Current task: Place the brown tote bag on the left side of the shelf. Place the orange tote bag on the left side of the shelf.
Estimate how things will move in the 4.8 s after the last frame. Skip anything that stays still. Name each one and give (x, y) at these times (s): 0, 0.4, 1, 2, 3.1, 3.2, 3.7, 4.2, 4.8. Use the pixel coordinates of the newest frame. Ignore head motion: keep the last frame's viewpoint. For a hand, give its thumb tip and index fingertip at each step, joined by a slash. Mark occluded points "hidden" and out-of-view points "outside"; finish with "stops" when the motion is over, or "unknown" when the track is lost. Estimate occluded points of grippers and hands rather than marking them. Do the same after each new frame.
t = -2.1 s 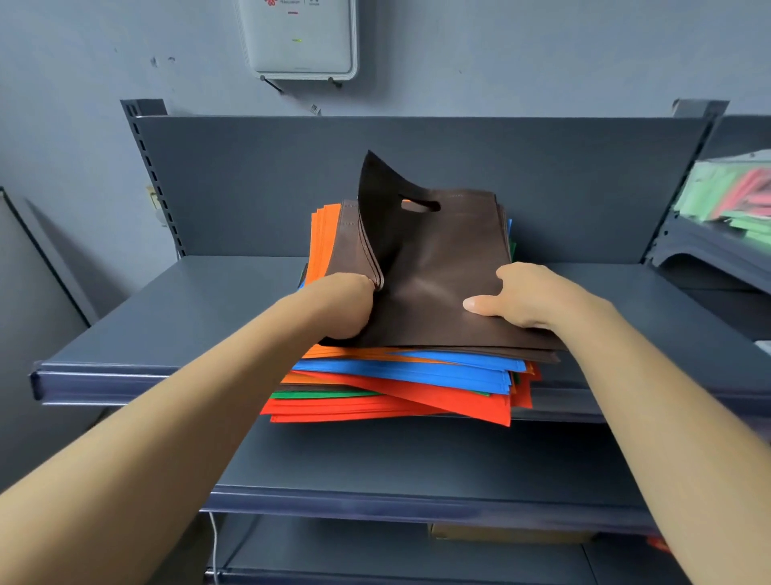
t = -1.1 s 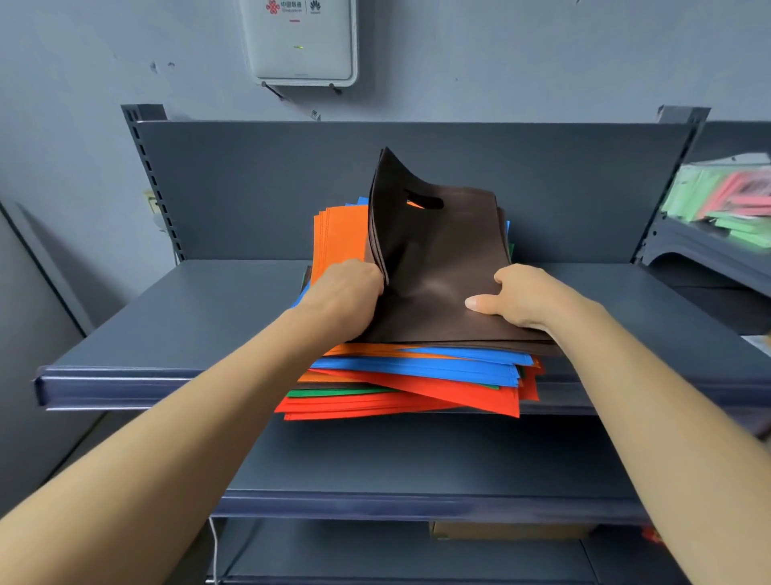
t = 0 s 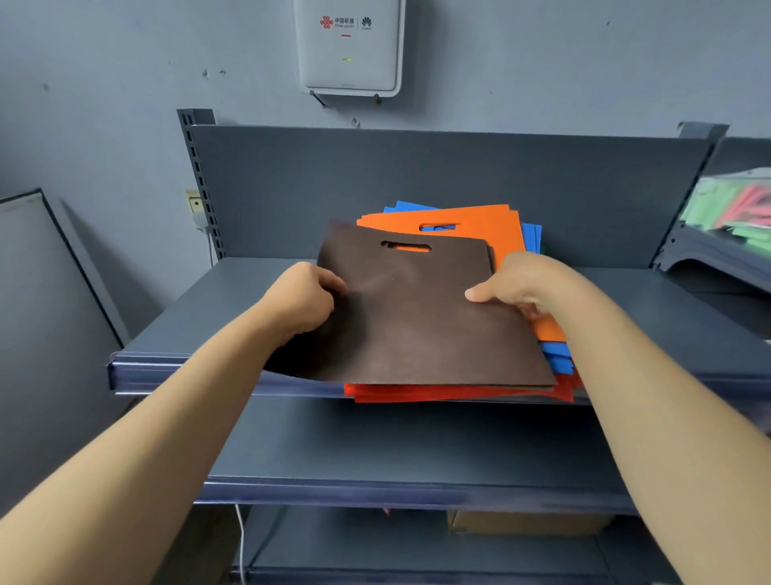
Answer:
brown tote bags: (406, 304) (363, 293) (178, 386) hidden hidden hidden hidden hidden hidden
left hand: (317, 301)/(346, 287) (268, 283)/(289, 247) (17, 422)/(52, 338) unknown
right hand: (464, 294)/(490, 294) (426, 284)/(437, 242) (275, 324)/(263, 293) unknown

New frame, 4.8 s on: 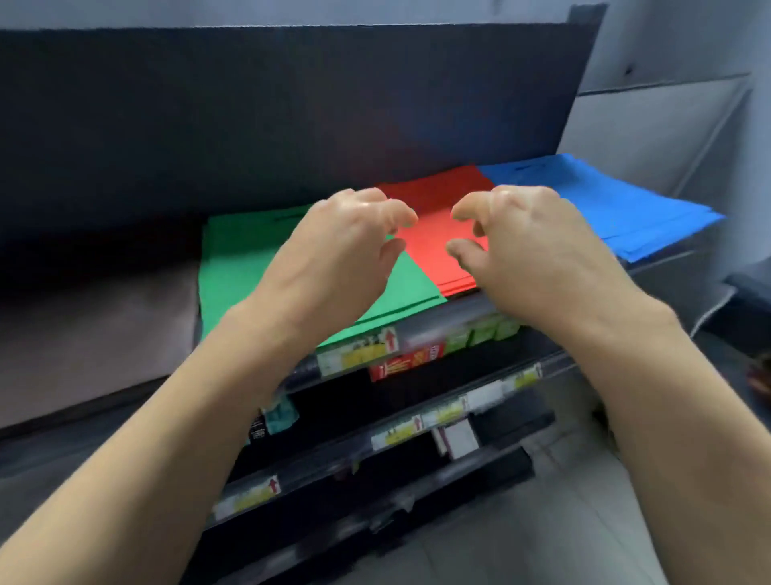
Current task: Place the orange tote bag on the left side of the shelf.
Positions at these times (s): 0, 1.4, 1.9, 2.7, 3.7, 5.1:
left hand: (398, 233)/(415, 212) outside outside outside outside outside
right hand: (444, 229)/(456, 208) outside outside outside outside outside

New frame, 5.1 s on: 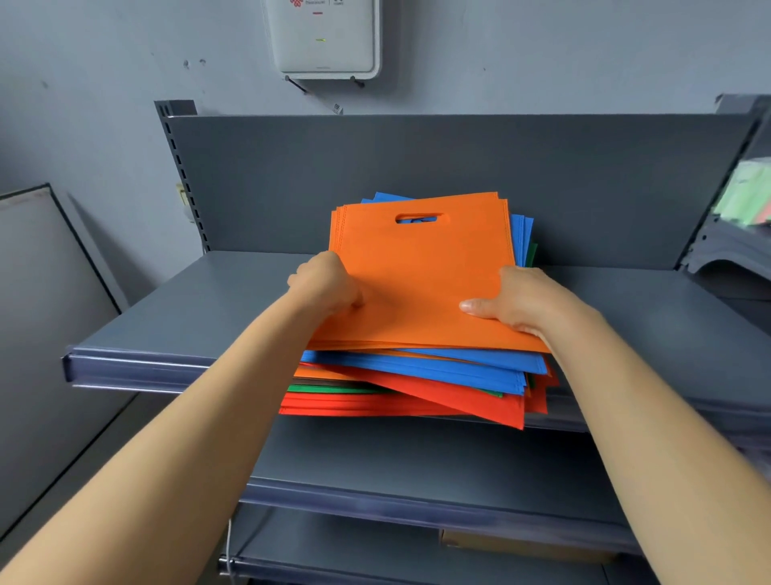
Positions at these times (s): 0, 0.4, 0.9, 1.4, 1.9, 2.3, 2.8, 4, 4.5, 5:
orange tote bags: (422, 274) (421, 276) (454, 259) (452, 248) (377, 155) (137, 164) outside hidden hidden hidden
left hand: (360, 298)/(338, 280) (345, 281)/(343, 264) (372, 291)/(367, 279) (363, 266)/(340, 222) (248, 209)/(277, 142) outside unknown
right hand: (456, 302)/(498, 290) (513, 285)/(519, 284) (557, 258)/(552, 243) (549, 255)/(545, 245) (448, 198)/(490, 136) (257, 229)/(251, 178) outside unknown

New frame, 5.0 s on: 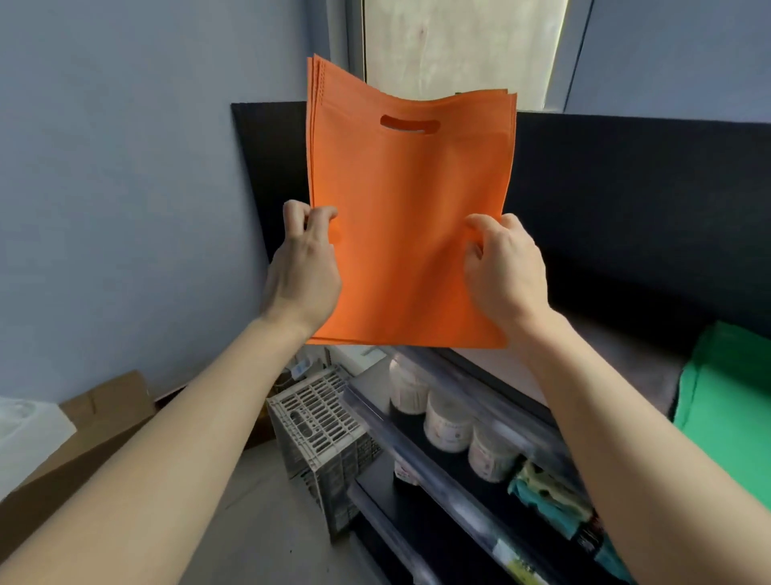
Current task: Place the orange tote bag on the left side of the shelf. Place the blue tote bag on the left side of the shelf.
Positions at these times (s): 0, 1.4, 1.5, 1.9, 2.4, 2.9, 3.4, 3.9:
orange tote bags: (407, 220) (404, 268) (407, 270) (405, 270) (419, 285) (419, 285) hidden hidden
left hand: (321, 239)/(327, 204) (361, 244)/(376, 246) (366, 246)/(382, 245) (364, 248)/(376, 247) (424, 232)/(443, 228) outside unknown
right hand: (474, 235)/(468, 206) (444, 288)/(445, 292) (446, 288)/(453, 290) (447, 287)/(457, 284) (458, 262)/(465, 264) outside unknown

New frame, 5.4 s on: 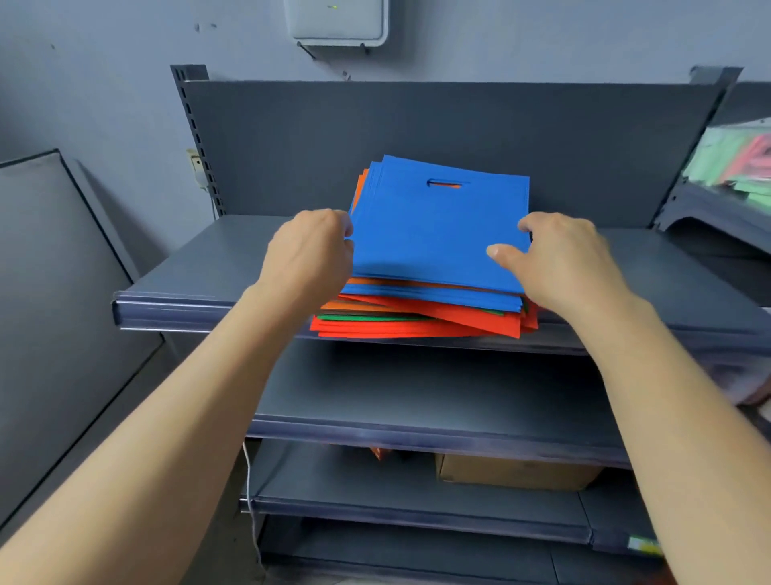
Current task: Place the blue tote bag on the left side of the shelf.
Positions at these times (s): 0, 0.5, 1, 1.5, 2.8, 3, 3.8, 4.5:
blue tote bags: (440, 227) (432, 224) (440, 222) (445, 227) (447, 81) (399, 105) hidden hidden
left hand: (338, 235)/(343, 232) (363, 247)/(328, 247) (341, 239)/(365, 238) (352, 238)/(368, 237) (334, 163)/(346, 115) (282, 198)/(293, 142) unknown
right hand: (493, 240)/(524, 236) (478, 251)/(515, 261) (480, 251)/(509, 262) (489, 250)/(520, 257) (530, 148)/(559, 136) (487, 172)/(513, 133) outside unknown

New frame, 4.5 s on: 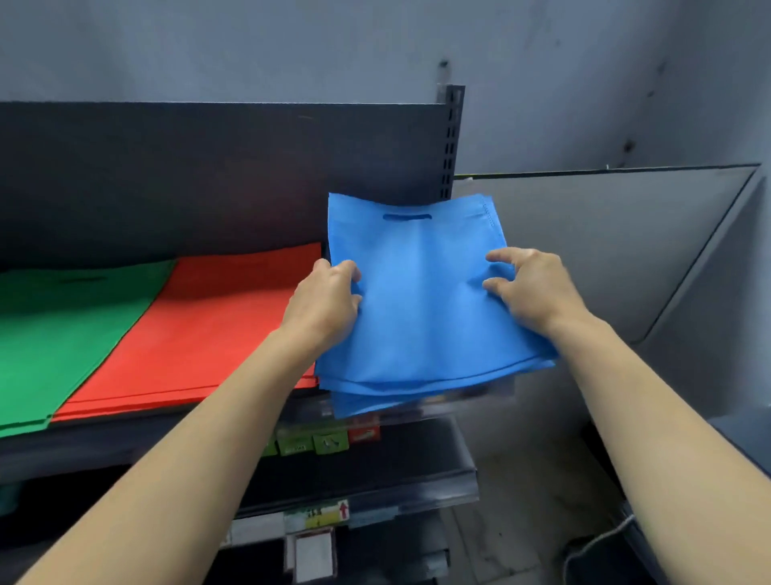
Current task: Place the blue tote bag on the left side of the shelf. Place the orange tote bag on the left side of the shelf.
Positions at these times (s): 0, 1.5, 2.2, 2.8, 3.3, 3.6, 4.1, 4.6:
blue tote bags: (422, 296) hidden hidden hidden hidden hidden hidden (688, 352)
left hand: (355, 293)/(354, 273) outside outside outside outside outside outside outside
right hand: (488, 278)/(488, 250) outside unknown

